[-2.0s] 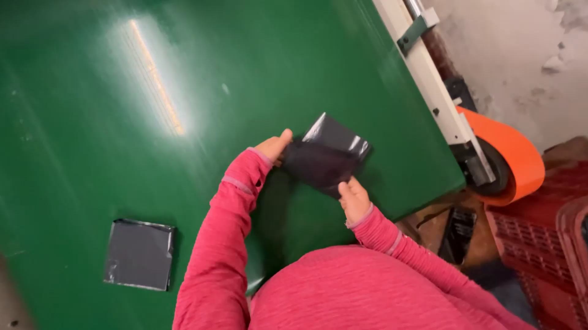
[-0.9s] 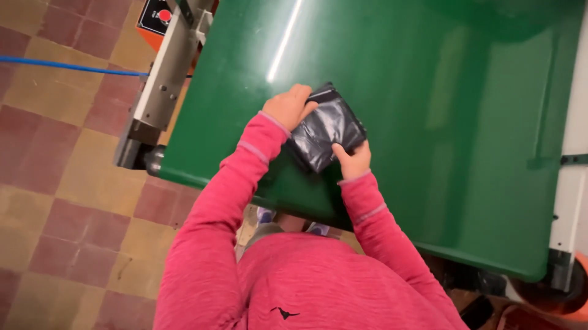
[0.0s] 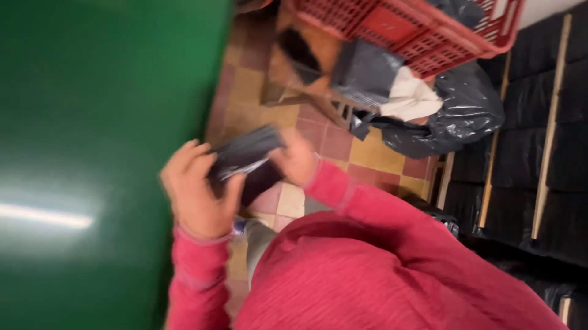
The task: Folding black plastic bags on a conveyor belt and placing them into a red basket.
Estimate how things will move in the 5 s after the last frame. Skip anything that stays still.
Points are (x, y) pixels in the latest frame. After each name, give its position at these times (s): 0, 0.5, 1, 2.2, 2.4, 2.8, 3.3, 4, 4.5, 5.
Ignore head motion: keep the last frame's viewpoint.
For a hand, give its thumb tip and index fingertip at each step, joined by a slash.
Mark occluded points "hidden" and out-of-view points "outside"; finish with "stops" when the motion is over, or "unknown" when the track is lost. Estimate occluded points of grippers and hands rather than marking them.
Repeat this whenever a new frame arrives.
black plastic bag: (246, 163) (374, 54) (355, 62) outside outside hidden hidden hidden hidden hidden
black plastic bag: (248, 174) (363, 75) (342, 82) outside hidden hidden hidden hidden hidden hidden
stack of folded black bags: (367, 73) (367, 73) (325, 97) outside outside hidden hidden hidden hidden hidden
left hand: (237, 173)/(211, 154) (345, 68)/(326, 57) (328, 68)/(311, 74) (477, 1)/outside (494, 119)/(510, 87) outside outside outside outside outside
right hand: (274, 152)/(272, 135) (370, 82)/(377, 79) (347, 92)/(346, 84) (448, 1)/(446, 6) (411, 2)/outside (351, 230)/(338, 224) outside outside outside outside

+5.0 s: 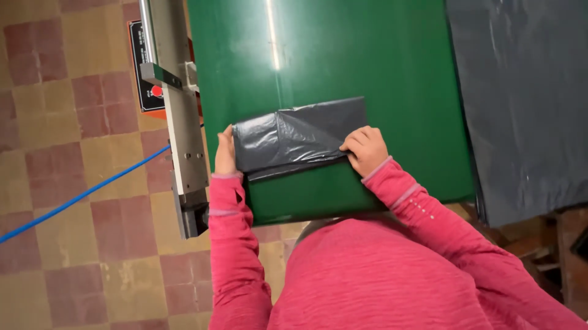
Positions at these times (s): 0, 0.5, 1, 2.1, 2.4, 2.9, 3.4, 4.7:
black plastic bag: (300, 138) (321, 153) (355, 133) (331, 160) stops
black plastic bag: (528, 105) (528, 105) (528, 105) (454, 85) (432, 98) (447, 103) (470, 117) (470, 174)
left hand: (219, 133)/(239, 122) (282, 192)/(277, 192) (330, 127)/(315, 129) (469, 54)/(462, 41) (433, 44)/(416, 45) (391, 93)/(427, 83) (454, 166)/(457, 156) (481, 245)/(473, 245)
right hand: (349, 152)/(345, 148) (319, 195)/(304, 179) (368, 137)/(361, 133) outside (541, 21)/outside outside (527, 169)/(527, 141) (473, 189)/(467, 183)

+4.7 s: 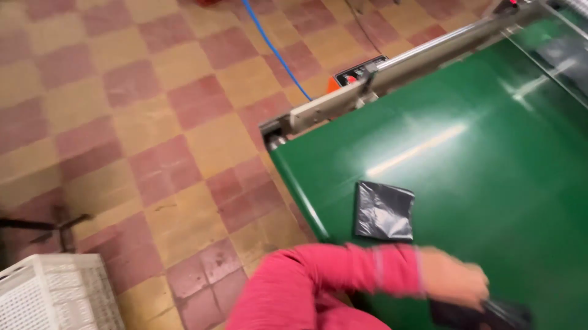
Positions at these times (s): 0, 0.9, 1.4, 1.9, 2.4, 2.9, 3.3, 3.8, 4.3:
black plastic bag: (384, 212) (384, 212) (484, 287) outside hidden hidden hidden hidden hidden
black plastic bag: (482, 313) (440, 228) (434, 271) outside outside hidden hidden hidden hidden
black plastic bag: hidden hidden hidden hidden outside outside (529, 140) (538, 151) (501, 118)
left hand: (472, 302)/(463, 301) (443, 209)/(441, 194) (466, 260)/(471, 250) (442, 294)/(442, 287) outside (416, 220)/(434, 199) (405, 170)/(416, 166) (405, 167)/(418, 164) (474, 72)/(471, 70)
right hand: (479, 313)/(477, 309) (450, 244)/(475, 244) (454, 277)/(470, 271) outside outside (438, 244)/(471, 229) (462, 227)/(466, 222) (463, 241)/(476, 227) (545, 127)/(549, 128)

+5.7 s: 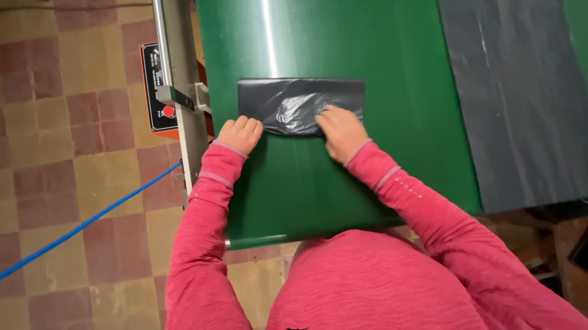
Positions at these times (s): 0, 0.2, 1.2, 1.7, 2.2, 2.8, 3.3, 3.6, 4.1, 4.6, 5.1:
black plastic bag: (300, 107) (325, 150) (342, 154) (342, 154) (342, 154) (342, 154) (342, 154) (342, 154) (342, 154) (342, 154) (352, 155)
black plastic bag: (519, 101) (519, 101) (572, 122) (578, 102) (533, 120) (547, 101) (560, 119) (521, 130) (555, 146) (383, 142) (352, 137)
left hand: (253, 132)/(254, 127) (315, 176)/(312, 175) (470, 247)/(514, 216) (545, 189)/(535, 186) (489, 55)/(468, 55) (469, 101)/(457, 93) (510, 173)/(503, 169) (500, 102)/(499, 122) (558, 124)/(540, 119) (376, 152)/(357, 155) (343, 130)/(322, 121)
right hand: (330, 136)/(317, 117) (324, 185)/(313, 177) (533, 243)/(566, 202) outside (584, 42)/outside outside (528, 179)/(526, 154) (526, 160)/(514, 159) (564, 161)/(552, 148) (404, 154)/(414, 127) (369, 148)/(385, 121)

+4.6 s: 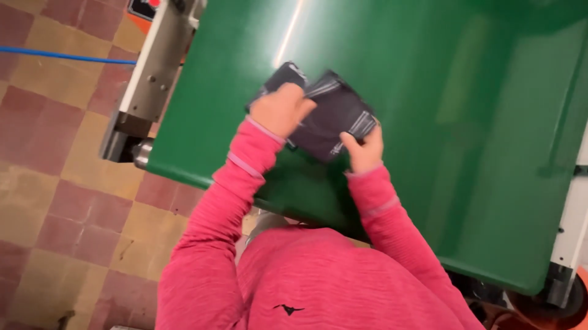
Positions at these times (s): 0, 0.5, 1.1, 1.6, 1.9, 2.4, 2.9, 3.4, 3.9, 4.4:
black plastic bag: (280, 84) (301, 119) (365, 189) outside outside outside hidden hidden hidden hidden
black plastic bag: (331, 116) (309, 111) (365, 187) outside outside outside hidden hidden hidden hidden
black plastic bag: hidden hidden hidden hidden hidden hidden (330, 76) (330, 76) (309, 91) (302, 96)
left hand: (313, 104)/(297, 102) (302, 94)/(287, 78) (345, 181)/(353, 168) outside outside outside outside (243, 187)/(247, 163) (223, 144)/(225, 134) (255, 51)/(244, 48)
right hand: (344, 134)/(361, 114) (321, 124)/(343, 107) (370, 200)/(404, 157) outside outside outside unknown

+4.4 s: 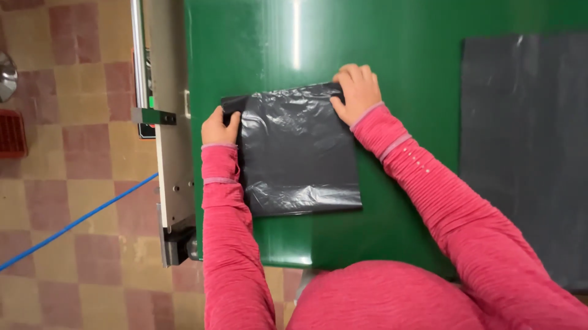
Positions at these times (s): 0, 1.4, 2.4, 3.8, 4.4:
black plastic bag: (296, 151) (352, 197) (299, 170) stops
black plastic bag: (528, 151) (528, 151) outside (561, 80) outside
left hand: (239, 112)/(228, 112) (332, 218)/(331, 221) (526, 301)/(555, 299) (466, 73)/(491, 70) (498, 185)/(514, 170)
right hand: (334, 95)/(337, 81) (350, 245)/(336, 239) (546, 267)/(547, 255) outside outside

